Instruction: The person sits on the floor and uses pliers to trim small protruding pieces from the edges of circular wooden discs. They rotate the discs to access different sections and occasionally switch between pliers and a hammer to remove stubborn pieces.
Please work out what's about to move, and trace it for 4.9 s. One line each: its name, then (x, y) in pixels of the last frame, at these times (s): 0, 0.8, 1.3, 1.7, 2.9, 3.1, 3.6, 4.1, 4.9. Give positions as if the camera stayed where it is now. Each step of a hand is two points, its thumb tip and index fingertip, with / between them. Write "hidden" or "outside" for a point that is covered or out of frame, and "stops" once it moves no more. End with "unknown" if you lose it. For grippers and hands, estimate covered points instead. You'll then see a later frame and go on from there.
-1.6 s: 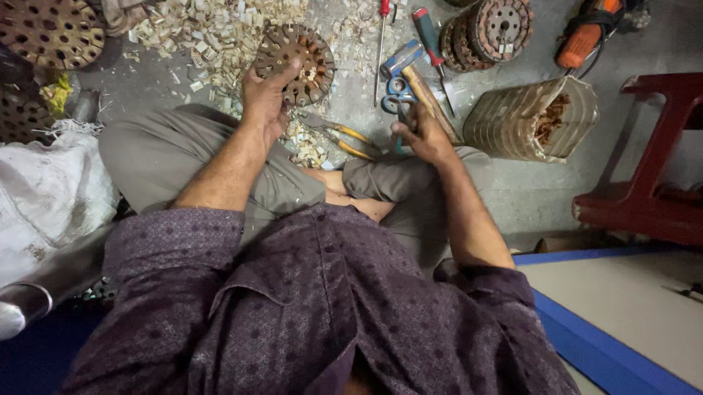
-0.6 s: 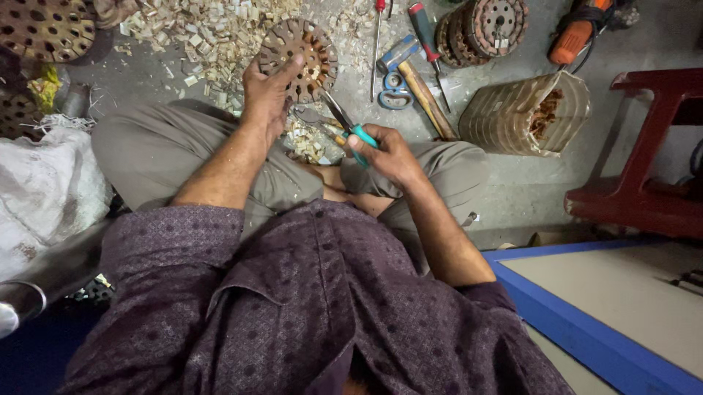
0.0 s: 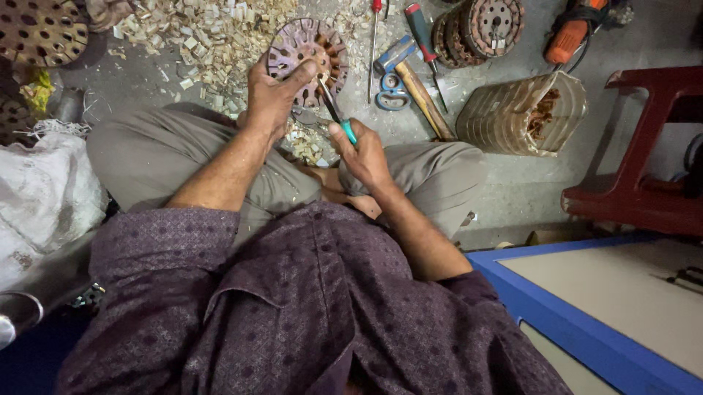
round slotted disc: (308, 60) (311, 82) (311, 71) (307, 76) (320, 72) (312, 66) (295, 60) (308, 63) (326, 80)
teal-handled needle-nose pliers: (341, 120) (324, 147) (385, 132) (523, 122) (357, 128) (360, 130) (382, 152) (362, 128) (342, 139)
left hand: (311, 68)/(302, 49) (316, 77)/(306, 61) (309, 68)/(305, 60) (305, 69)/(300, 56) (323, 75)/(304, 51) (310, 65)/(297, 56) (297, 57)/(280, 43) (309, 67)/(293, 44) (329, 80)/(320, 59)
right hand: (330, 126)/(346, 141) (334, 144)/(320, 172) (393, 144)/(375, 155) (547, 124)/(524, 116) (351, 140)/(368, 147) (355, 139)/(362, 156) (372, 166)/(375, 174) (360, 140)/(364, 142) (350, 138)/(347, 171)

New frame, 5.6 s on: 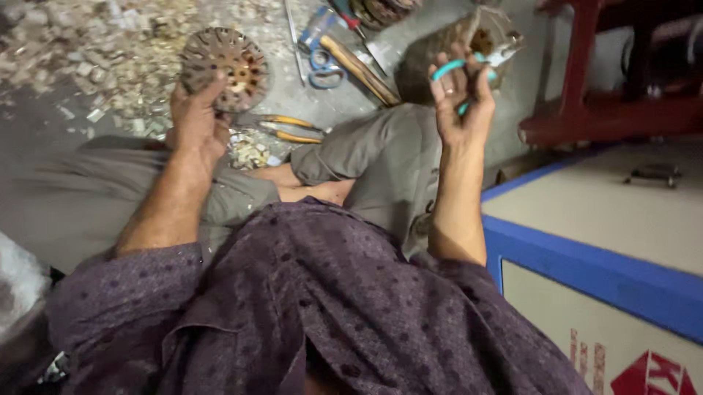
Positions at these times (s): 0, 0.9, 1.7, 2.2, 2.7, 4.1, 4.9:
round slotted disc: (224, 69) (235, 78) (240, 77) (237, 78) (247, 78) (235, 76) (272, 82)
teal-handled needle-nose pliers: (475, 69) (294, 129) (295, 132) (296, 136) (290, 137) (324, 129) (307, 160)
left hand: (224, 74)/(208, 59) (230, 74)/(215, 61) (237, 77)/(209, 63) (233, 77)/(213, 62) (242, 78)/(224, 59) (237, 78)/(221, 62) (272, 92)/(245, 67)
right hand: (489, 63)/(463, 54) (289, 144)/(297, 149) (291, 143)/(302, 152) (293, 147)/(297, 156) (291, 132)/(294, 156) (324, 141)/(326, 150) (308, 161)/(311, 189)

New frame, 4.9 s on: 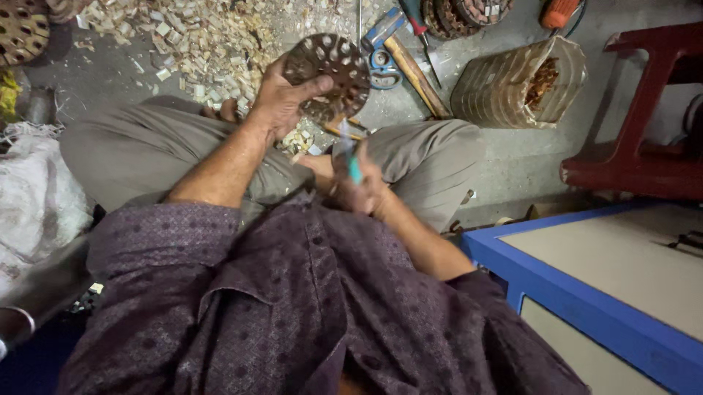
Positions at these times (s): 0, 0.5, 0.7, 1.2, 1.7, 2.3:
round slotted disc: (328, 77) (297, 66) (296, 66) (295, 69) (310, 75) (312, 84)
teal-handled needle-nose pliers: (350, 157) (512, 95) (499, 104) (344, 131) (333, 138) (330, 146)
left hand: (327, 86)/(305, 58) (295, 68)/(286, 55) (295, 69)/(289, 50) (296, 69)/(285, 59) (310, 78)/(303, 63) (313, 84)/(304, 68)
right hand: (351, 157)/(350, 185) (517, 115)/(494, 102) (517, 103)/(488, 93) (346, 145)/(347, 152) (345, 132)/(343, 160) (345, 138)/(336, 155)

